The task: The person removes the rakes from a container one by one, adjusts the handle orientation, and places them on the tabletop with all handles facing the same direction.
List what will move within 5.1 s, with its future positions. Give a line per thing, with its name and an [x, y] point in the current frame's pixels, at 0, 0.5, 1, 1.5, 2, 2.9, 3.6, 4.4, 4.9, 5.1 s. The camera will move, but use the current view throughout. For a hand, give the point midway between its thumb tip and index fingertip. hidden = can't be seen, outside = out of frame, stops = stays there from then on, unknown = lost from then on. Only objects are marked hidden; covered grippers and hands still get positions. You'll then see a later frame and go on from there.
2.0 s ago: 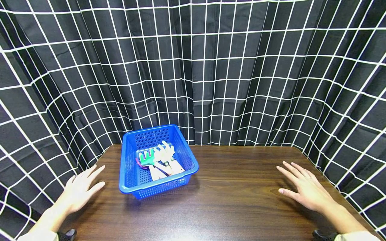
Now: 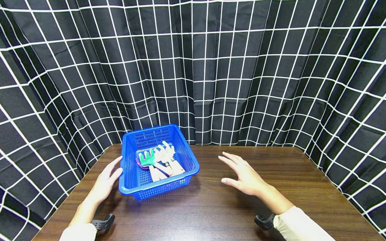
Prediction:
right hand: [224, 169] [212, 167] [201, 163] [193, 159] [182, 159] [168, 151] [160, 161] [162, 176] [161, 172] [163, 169]

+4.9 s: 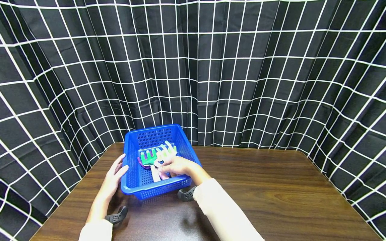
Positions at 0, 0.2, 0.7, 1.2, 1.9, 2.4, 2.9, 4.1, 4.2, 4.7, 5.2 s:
green rake with wooden handle: [157, 163] [158, 163] [160, 164] [161, 165] [163, 155] [165, 141] [174, 135] [204, 150] [204, 152] [205, 159] [205, 159]
right hand: [163, 172] [165, 169] [170, 170] [172, 171] [171, 160] [174, 150] [183, 147] [211, 157] [211, 159] [212, 167] [211, 166]

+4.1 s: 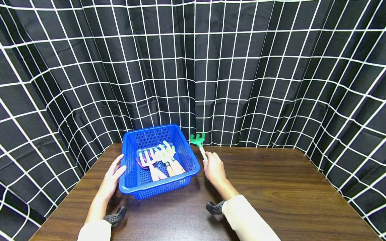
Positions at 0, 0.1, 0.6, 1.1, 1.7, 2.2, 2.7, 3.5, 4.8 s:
green rake with wooden handle: [201, 149] [202, 151] [203, 159] stops
right hand: [208, 157] [209, 159] [210, 166] [209, 165] [209, 165] [210, 159] [205, 150] [188, 147] [171, 156]

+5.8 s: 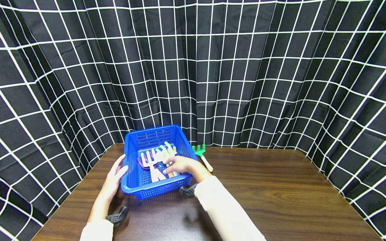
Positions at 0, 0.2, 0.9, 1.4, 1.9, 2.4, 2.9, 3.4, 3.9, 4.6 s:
pale mint three-prong garden fork: [170, 154] [170, 154] [170, 154] [171, 157] [171, 161] [171, 157] [178, 144] [185, 139] [201, 140] [217, 153]
right hand: [169, 168] [168, 170] [168, 170] [170, 163] [173, 160] [176, 154] [182, 145] [188, 143] [205, 143] [220, 156]

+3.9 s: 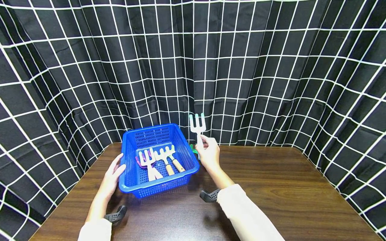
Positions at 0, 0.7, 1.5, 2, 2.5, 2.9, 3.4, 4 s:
pale mint three-prong garden fork: [199, 138] [214, 151] [217, 158] stops
right hand: [203, 141] [218, 154] [221, 161] [225, 162] [227, 160] [226, 159] [226, 159] [230, 155]

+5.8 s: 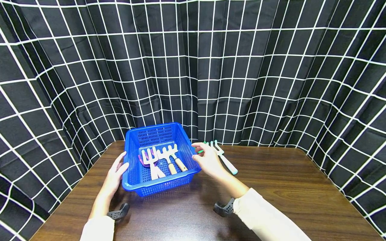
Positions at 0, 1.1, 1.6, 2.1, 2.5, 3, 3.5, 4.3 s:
right hand: [197, 151] [178, 152] [174, 157] [170, 161] [169, 166] [167, 170] [166, 173] [167, 168]

